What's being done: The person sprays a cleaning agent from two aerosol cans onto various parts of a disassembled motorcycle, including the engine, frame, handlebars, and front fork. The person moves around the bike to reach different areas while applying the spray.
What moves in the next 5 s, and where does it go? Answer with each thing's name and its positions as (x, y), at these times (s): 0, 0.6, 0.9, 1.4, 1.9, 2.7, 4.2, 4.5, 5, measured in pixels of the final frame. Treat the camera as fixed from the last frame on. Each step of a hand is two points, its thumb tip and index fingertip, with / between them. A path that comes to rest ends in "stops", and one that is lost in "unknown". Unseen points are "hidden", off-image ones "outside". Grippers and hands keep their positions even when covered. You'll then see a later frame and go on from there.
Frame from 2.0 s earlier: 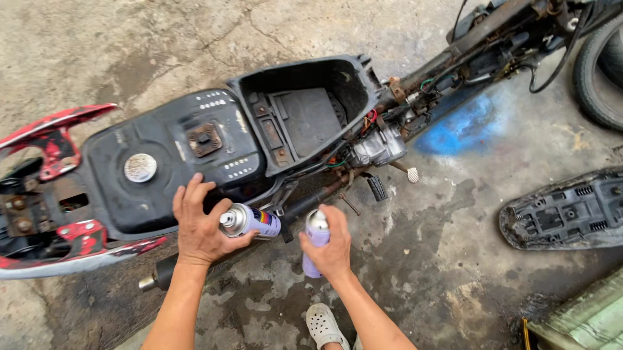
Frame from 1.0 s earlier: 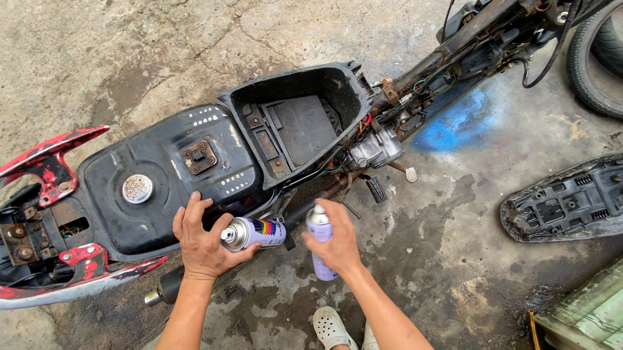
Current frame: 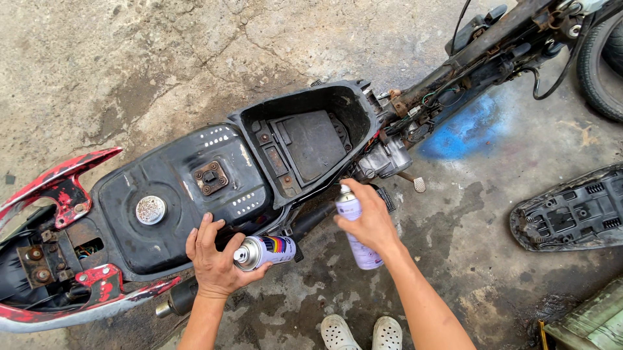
purple aerosol can with rainbow label: (266, 251) (264, 249) (266, 246) (257, 253) (260, 249) (256, 243) (355, 253) stops
purple aerosol can: (358, 228) (347, 244) (348, 238) (374, 218) (381, 205) (384, 201) (388, 192) (400, 173) (391, 191)
left hand: (271, 263)/(242, 240) (263, 257)/(234, 237) (260, 240)/(226, 233) (262, 238)/(220, 240) (264, 238)/(224, 238) (257, 244)/(219, 235) (364, 254)/(344, 250) stops
right hand: (338, 218)/(342, 182) (332, 237)/(340, 210) (337, 230)/(350, 209) (360, 210)/(372, 184) (366, 199)/(370, 171) (371, 193)/(384, 166) (375, 186)/(381, 162) (392, 161)/(410, 140) (378, 183)/(388, 161)

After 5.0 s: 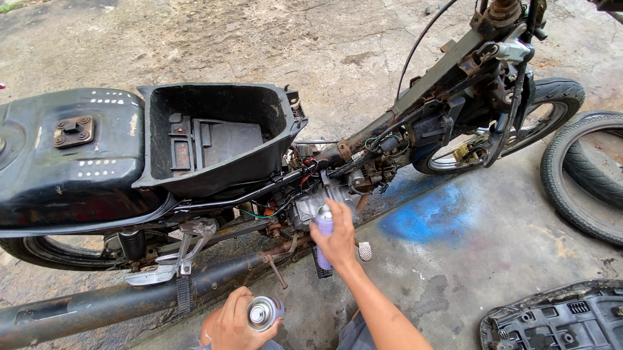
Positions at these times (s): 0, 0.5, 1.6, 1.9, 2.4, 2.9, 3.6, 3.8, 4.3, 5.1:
purple aerosol can: (324, 236) (342, 223) (332, 209) (333, 212) (316, 241) (311, 242) (303, 242) (296, 251) (296, 256) (288, 245)
right hand: (311, 224)/(326, 199) (326, 220)/(340, 199) (319, 211)/(329, 189) (319, 212)/(333, 190) (306, 224)/(325, 203) (307, 224)/(333, 205) (293, 229)/(305, 204) (282, 243)/(290, 217) (283, 248)/(292, 222) (280, 254)/(275, 231)

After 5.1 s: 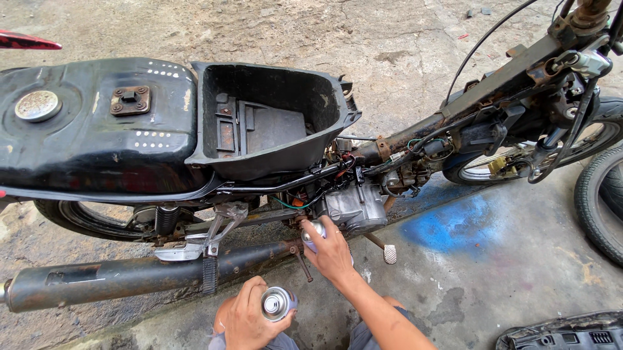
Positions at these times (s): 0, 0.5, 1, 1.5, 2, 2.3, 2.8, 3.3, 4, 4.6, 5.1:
purple aerosol can with rainbow label: (277, 302) (272, 308) (270, 308) (275, 313) (273, 313) (262, 292) (261, 285) (259, 286) (260, 282) (260, 281) (256, 287)
purple aerosol can: (315, 238) (326, 230) (322, 221) (316, 222) (317, 234) (322, 232) (305, 241) (288, 251) (245, 248) (246, 246) (227, 263)
left hand: (290, 311)/(266, 289) (286, 316)/(258, 296) (283, 316)/(256, 300) (289, 318)/(262, 303) (285, 328)/(264, 301) (268, 310)/(257, 280) (269, 298)/(255, 270) (265, 303)/(256, 273) (266, 296)/(255, 270) (265, 298)/(253, 273) (264, 300)/(250, 273)
right hand: (307, 246)/(305, 223) (306, 226)/(288, 222) (315, 228)/(310, 203) (306, 229)/(303, 208) (301, 235)/(280, 227) (306, 231)/(284, 218) (284, 227)/(269, 217) (270, 244)/(259, 226) (238, 246)/(222, 235) (240, 245)/(225, 233) (218, 262)/(206, 252)

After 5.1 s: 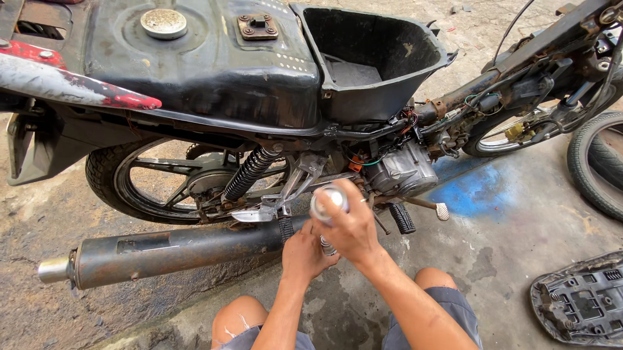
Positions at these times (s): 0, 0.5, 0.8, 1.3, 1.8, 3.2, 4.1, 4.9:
purple aerosol can: (331, 206) (314, 208) (321, 205) (311, 203) (319, 202) (298, 187) (371, 194) (406, 203)
left hand: (341, 258)/(320, 234) (335, 251)/(317, 239) (332, 249)/(322, 231) (332, 251)/(321, 223) (339, 258)/(327, 221) (344, 250)/(319, 232) (342, 251)/(318, 229) (342, 245)/(317, 224)
right hand: (314, 210)/(315, 193) (295, 211)/(303, 194) (303, 206)/(313, 192) (300, 208)/(295, 189) (298, 196)/(272, 194) (267, 182)/(246, 178) (359, 197)/(360, 177) (392, 182)/(427, 157)

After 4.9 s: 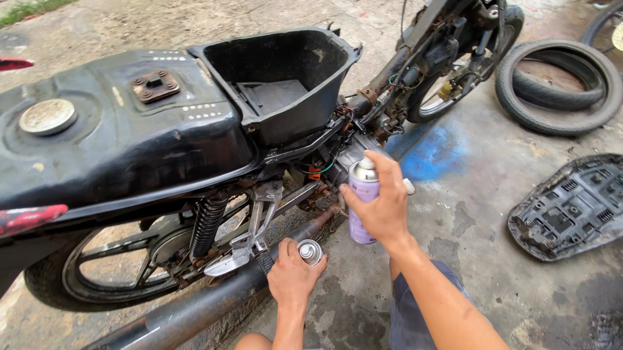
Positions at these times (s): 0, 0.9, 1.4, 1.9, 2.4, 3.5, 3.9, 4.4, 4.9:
purple aerosol can with rainbow label: (310, 253) (308, 252) (306, 255) (308, 261) (321, 262) (375, 224) (376, 226) (364, 233) (381, 217)
purple aerosol can: (364, 202) (348, 192) (372, 201) (402, 161) (453, 154) (393, 136) (395, 141) (389, 146) (391, 130)
left hand: (325, 257)/(295, 246) (324, 257)/(293, 245) (323, 259)/(293, 248) (323, 261)/(295, 252) (333, 265)/(308, 241) (389, 228)/(361, 214) (389, 230)/(361, 215) (376, 233)/(348, 223) (394, 213)/(365, 207)
right hand: (344, 187)/(367, 154) (331, 195)/(313, 182) (351, 199)/(343, 177) (386, 152)/(398, 124) (460, 136)/(489, 128) (380, 138)/(389, 111) (385, 142)/(390, 115) (375, 141)/(376, 113) (374, 126)/(370, 97)

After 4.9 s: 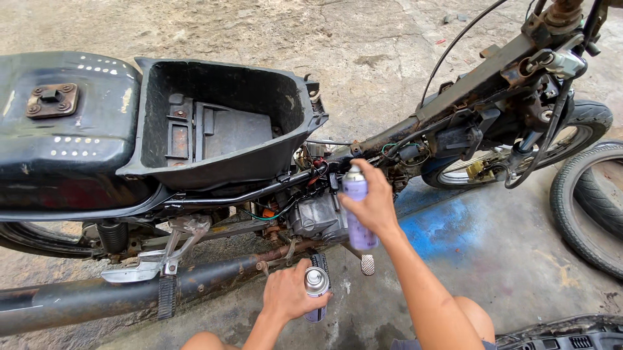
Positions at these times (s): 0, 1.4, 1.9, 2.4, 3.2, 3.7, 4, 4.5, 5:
purple aerosol can with rainbow label: (315, 291) (323, 263) (324, 169) (324, 174) stops
purple aerosol can: (358, 208) (407, 204) (421, 203) (403, 209) (420, 181) (446, 184) (418, 199) (449, 195) (461, 192)
left hand: (329, 294)/(307, 271) (336, 261)/(314, 238) (345, 168)/(326, 125) (350, 169)/(326, 132) (350, 173)/(324, 139) (349, 173)/(324, 136) stops
right hand: (342, 195)/(351, 162) (394, 184)/(417, 155) (410, 186)/(436, 157) (388, 199)/(399, 161) (403, 164)/(422, 130) (432, 167)/(462, 133) (400, 192)/(409, 156) (429, 182)/(444, 141) (439, 178)/(461, 140)

